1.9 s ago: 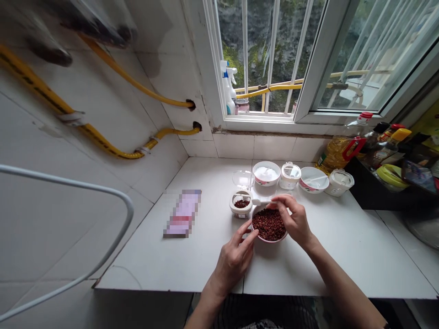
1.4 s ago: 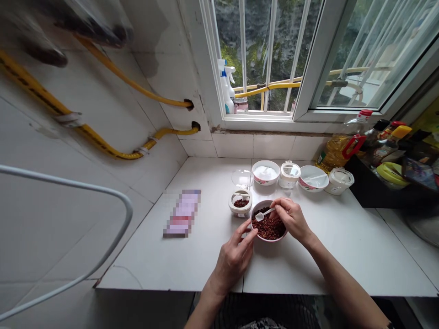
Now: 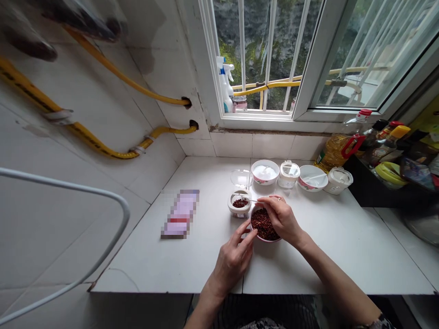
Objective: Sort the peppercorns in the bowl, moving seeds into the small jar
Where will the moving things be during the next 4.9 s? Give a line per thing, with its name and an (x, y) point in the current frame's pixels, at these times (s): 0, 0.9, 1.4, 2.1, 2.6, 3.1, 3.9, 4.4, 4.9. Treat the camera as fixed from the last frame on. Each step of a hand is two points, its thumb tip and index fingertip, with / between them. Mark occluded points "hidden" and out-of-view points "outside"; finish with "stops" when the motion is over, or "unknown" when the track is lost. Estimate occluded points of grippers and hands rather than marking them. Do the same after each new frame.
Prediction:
small white plastic spoon: (252, 200) (269, 212) (266, 213) (265, 215) (265, 213) (267, 211) (265, 212) (266, 211) (250, 200)
right hand: (264, 204)/(256, 203) (279, 202)/(275, 207) (276, 204)/(271, 211) (274, 206)/(270, 212) (275, 204)/(272, 208) (276, 203)/(273, 207) (275, 203)/(272, 208) (275, 203)/(272, 208) (264, 203)/(255, 202)

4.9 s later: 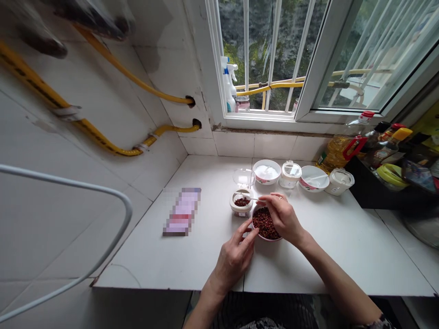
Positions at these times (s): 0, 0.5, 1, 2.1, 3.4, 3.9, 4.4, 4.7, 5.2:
small white plastic spoon: (252, 199) (267, 208) (268, 209) (268, 211) (263, 214) (267, 211) (262, 196) (257, 197) (267, 210)
right hand: (266, 202)/(257, 201) (275, 204)/(269, 209) (277, 201)/(275, 204) (277, 202)/(274, 207) (273, 207)/(267, 212) (276, 201)/(273, 206) (276, 194)/(272, 195) (271, 201)/(262, 201) (275, 204)/(269, 209)

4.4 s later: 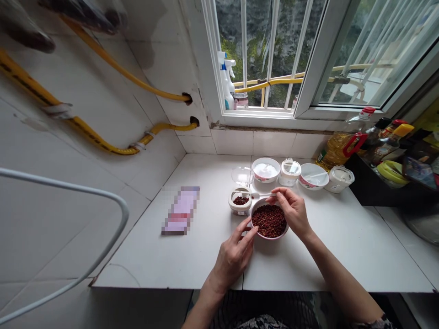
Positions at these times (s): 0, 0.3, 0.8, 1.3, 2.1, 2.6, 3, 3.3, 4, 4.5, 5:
small white plastic spoon: (261, 195) (255, 195) (266, 208) (266, 209) (253, 198) (264, 212) (268, 206) (267, 208) (268, 208) (258, 193) (268, 205)
right hand: (275, 192)/(271, 193) (270, 199)/(261, 199) (274, 202)/(269, 207) (275, 201)/(272, 207) (268, 201)/(259, 202) (273, 204)/(267, 210) (278, 198)/(274, 202) (277, 200)/(272, 206) (277, 200)/(273, 204) (271, 196)/(266, 195) (276, 200)/(270, 204)

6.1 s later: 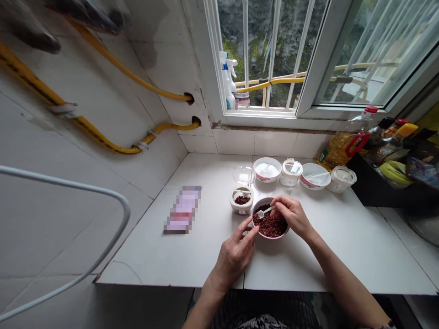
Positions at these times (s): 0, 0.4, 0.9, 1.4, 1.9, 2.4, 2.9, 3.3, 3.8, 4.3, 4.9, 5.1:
small white plastic spoon: (265, 211) (268, 209) (267, 211) (267, 210) (256, 195) (271, 208) (271, 208) (270, 211) (270, 211) (269, 203) (270, 200) (270, 211)
right hand: (274, 203)/(271, 208) (277, 201)/(274, 207) (276, 202)/(273, 208) (276, 201)/(273, 205) (268, 199)/(261, 198) (279, 202)/(274, 207) (282, 198)/(278, 202) (279, 202)/(275, 207) (279, 202)/(276, 206) (280, 195)/(278, 198) (280, 197)/(274, 199) (278, 204)/(274, 210)

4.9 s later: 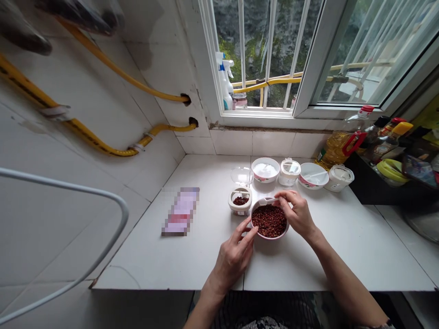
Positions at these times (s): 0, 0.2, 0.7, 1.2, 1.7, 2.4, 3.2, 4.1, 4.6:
small white plastic spoon: (269, 200) (269, 211) (270, 208) (268, 210) (268, 210) (251, 198) (268, 207) (268, 203) (264, 197)
right hand: (279, 197)/(273, 199) (276, 203)/(273, 210) (278, 200)/(275, 206) (277, 200)/(274, 205) (276, 202)/(274, 206) (266, 202)/(256, 202) (279, 199)/(275, 204) (279, 196)/(276, 199) (278, 197)/(270, 197)

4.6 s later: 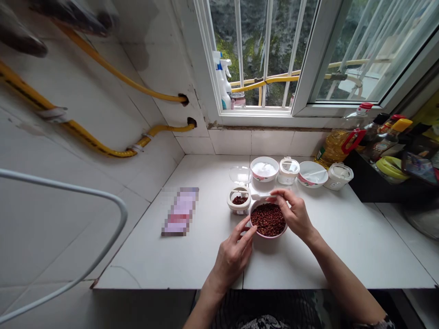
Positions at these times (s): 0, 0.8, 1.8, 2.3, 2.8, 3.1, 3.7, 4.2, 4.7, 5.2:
small white plastic spoon: (262, 196) (267, 210) (262, 196) (266, 198) (267, 207) (267, 208) (267, 210) (261, 195) (267, 200) (267, 208)
right hand: (277, 196)/(269, 196) (277, 201)/(272, 207) (275, 192)/(271, 193) (279, 195)/(272, 196) (277, 200)/(272, 205) (277, 200)/(272, 205) (276, 201)/(272, 207) (276, 194)/(269, 194) (280, 196)/(273, 197) (277, 200)/(272, 206)

